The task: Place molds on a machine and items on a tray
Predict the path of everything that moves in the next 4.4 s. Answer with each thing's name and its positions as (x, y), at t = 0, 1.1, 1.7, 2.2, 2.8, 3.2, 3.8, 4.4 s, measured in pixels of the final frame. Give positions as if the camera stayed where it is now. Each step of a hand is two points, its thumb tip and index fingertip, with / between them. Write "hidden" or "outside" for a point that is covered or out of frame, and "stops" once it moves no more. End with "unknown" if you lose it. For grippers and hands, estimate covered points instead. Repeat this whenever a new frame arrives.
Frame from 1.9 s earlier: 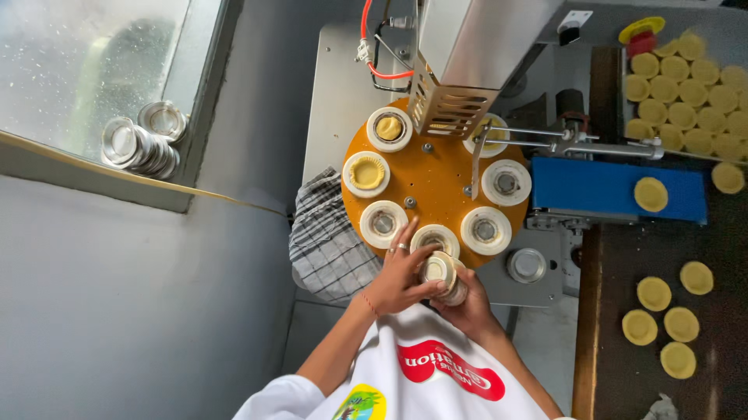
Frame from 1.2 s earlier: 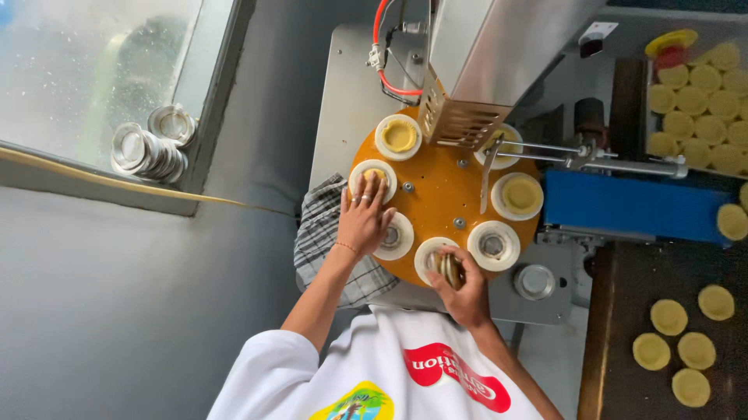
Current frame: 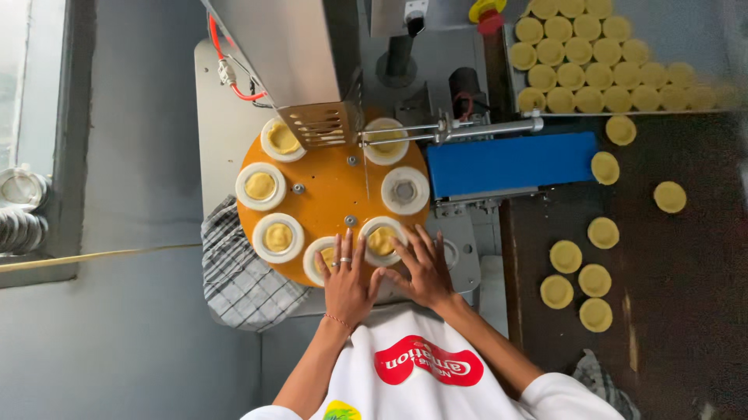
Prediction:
pressed yellow tart shell: hidden (487, 192) (448, 335) (485, 400) outside (563, 397) (660, 307) (660, 307)
left hand: (383, 269)/(364, 237) (444, 241)/(434, 221) (449, 326)/(453, 305) (469, 390)/(485, 358) outside/(543, 415) (604, 355)/(605, 343) outside outside
right hand: (384, 272)/(391, 239) (465, 207)/(505, 173) (496, 317)/(489, 284) (535, 401)/(506, 351) outside/(541, 394) (598, 397)/(557, 368) outside outside

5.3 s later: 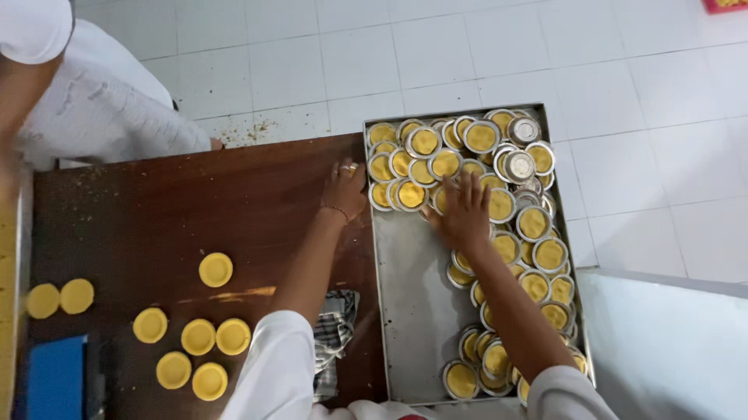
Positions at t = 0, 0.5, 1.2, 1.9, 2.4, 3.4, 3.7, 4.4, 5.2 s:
metal tin with dough: (347, 173) (383, 299) outside outside outside hidden hidden hidden hidden
stack of metal tart tins: hidden (425, 335) (251, 366) outside outside hidden hidden hidden hidden
pressed yellow tart shell: hidden hidden hidden hidden hidden (58, 270) (106, 234) (82, 409) outside
left hand: (362, 194)/(362, 165) (373, 297)/(393, 281) outside outside outside outside (76, 412)/(63, 403) (93, 395)/(138, 357) outside/(204, 390)
right hand: (424, 210)/(446, 177) (410, 342)/(423, 310) (242, 346)/(236, 351) outside outside (70, 310)/(79, 266) (100, 247)/(125, 203) (97, 396)/(140, 325) (228, 353)/(209, 337)

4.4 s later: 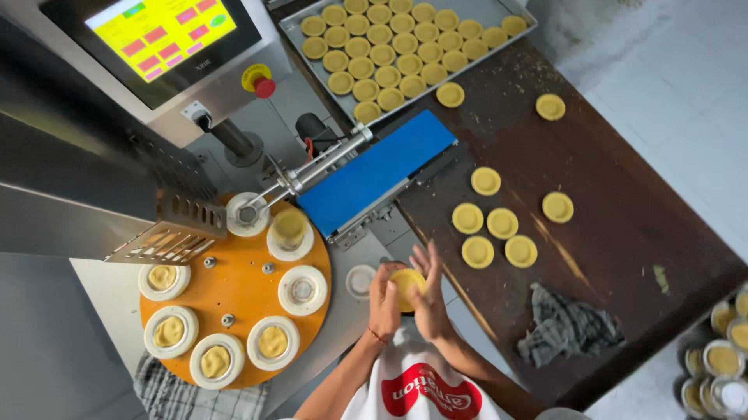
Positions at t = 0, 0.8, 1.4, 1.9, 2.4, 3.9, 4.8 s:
pressed yellow tart shell: (407, 288) (452, 360) (504, 302) (535, 294) (500, 272) (525, 174) (525, 174)
left hand: (388, 279)/(408, 266) (448, 343)/(465, 329) (485, 291)/(503, 314) (530, 300)/(520, 268) (465, 239)/(473, 238) outside outside
right hand: (410, 284)/(434, 243) (514, 313)/(470, 286) (555, 272)/(516, 253) (583, 295)/(552, 255) (509, 261)/(498, 267) outside outside/(650, 417)

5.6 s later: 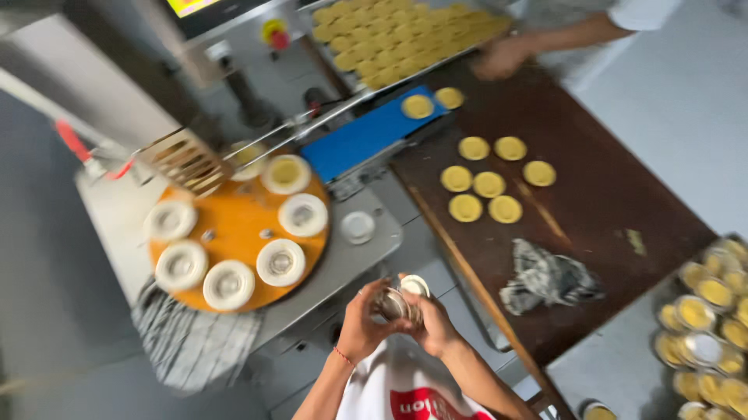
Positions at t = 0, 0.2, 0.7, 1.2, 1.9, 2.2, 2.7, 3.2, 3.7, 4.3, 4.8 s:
stack of metal tart tins: (403, 299) (362, 292) (319, 279) (301, 278) (284, 266) (264, 255) (294, 279) (326, 277) (311, 308) (346, 304) hidden
metal tin with dough: hidden (316, 294) (217, 281) (211, 284) hidden hidden hidden hidden hidden hidden hidden
metal tin with dough: hidden hidden hidden hidden (180, 208) (164, 207) hidden hidden hidden hidden hidden
metal tin with dough: hidden hidden hidden hidden hidden hidden (222, 284) (179, 256) (179, 256) (179, 256) hidden
metal tin with dough: hidden hidden hidden hidden hidden hidden hidden (230, 268) (211, 289) stops
metal tin with dough: hidden hidden hidden hidden hidden hidden hidden hidden hidden (273, 267) (222, 284)
left hand: (411, 325)/(390, 282) (331, 296)/(316, 295) (259, 291)/(233, 275) (294, 292)/(276, 269) (206, 217)/(203, 203) (220, 260)/(201, 232) (262, 282)/(233, 250) (264, 289)/(245, 264) (316, 322)/(296, 291) (302, 292)/(286, 266) (283, 288)/(279, 263)
right hand: (405, 292)/(402, 277) (366, 282)/(362, 267) (319, 279)/(315, 252) (307, 255)/(299, 248) (262, 280)/(284, 246) (239, 278)/(261, 236) (295, 259)/(286, 258) (331, 256)/(314, 255) (314, 279)/(305, 290) (352, 280)/(331, 289) (348, 262)/(328, 277)

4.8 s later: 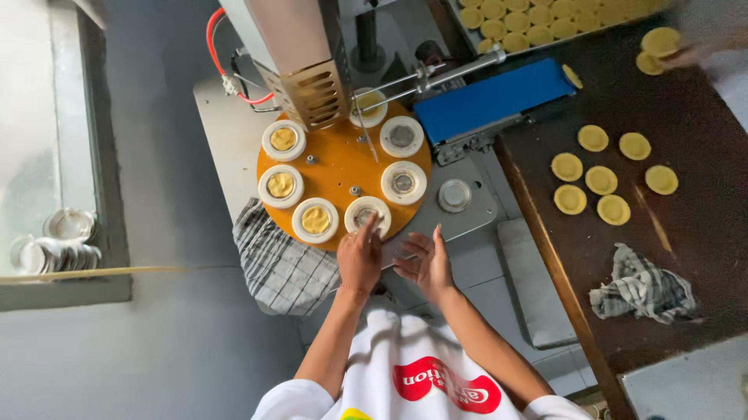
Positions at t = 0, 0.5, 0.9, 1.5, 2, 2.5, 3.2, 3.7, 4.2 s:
stack of metal tart tins: hidden hidden hidden outside outside outside (694, 354) (707, 411) outside
metal tin with dough: hidden hidden hidden hidden hidden hidden hidden (593, 268) (529, 333)
left hand: (372, 237)/(375, 212) (428, 256)/(395, 218) (593, 395)/(602, 370) outside outside outside/(690, 408) (674, 303)/(657, 263) (614, 272)/(613, 262) (526, 319)/(549, 317)
right hand: (437, 226)/(411, 236) (505, 278)/(492, 276) (629, 403)/(655, 400) outside outside outside (661, 341)/(707, 332) (708, 410)/(745, 418) outside/(734, 381)

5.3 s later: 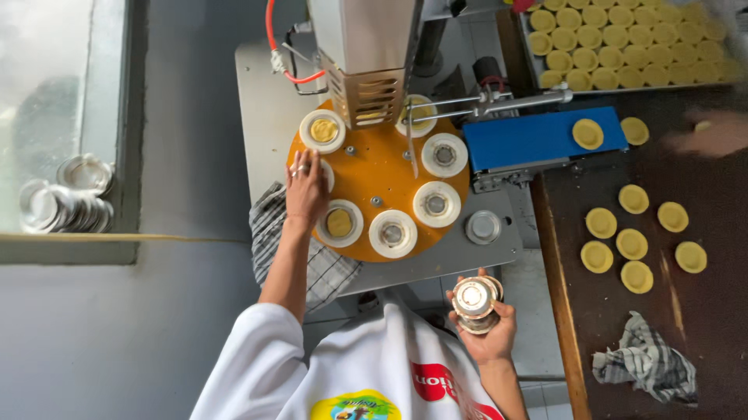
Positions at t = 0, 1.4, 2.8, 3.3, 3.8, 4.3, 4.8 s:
stack of metal tart tins: (477, 302) (441, 246) hidden (451, 245) (486, 256) hidden hidden
metal tin with dough: hidden (341, 223) (308, 177) (308, 177) hidden hidden hidden
metal tin with dough: hidden hidden (404, 221) (378, 187) (378, 187) hidden hidden
pressed yellow tart shell: hidden hidden hidden hidden hidden (552, 134) (576, 133)
left hand: (323, 174)/(317, 151) (386, 249)/(346, 224) (405, 251)/(395, 220) (455, 269)/(441, 227) (452, 250)/(448, 209) (497, 171)/(480, 187) (487, 181)/(443, 156)
right hand: (494, 303)/(482, 272) (444, 235)/(434, 221) (407, 214)/(415, 188) (463, 234)/(458, 216) (497, 234)/(479, 233) (561, 166)/(587, 152) (556, 141)/(589, 120)

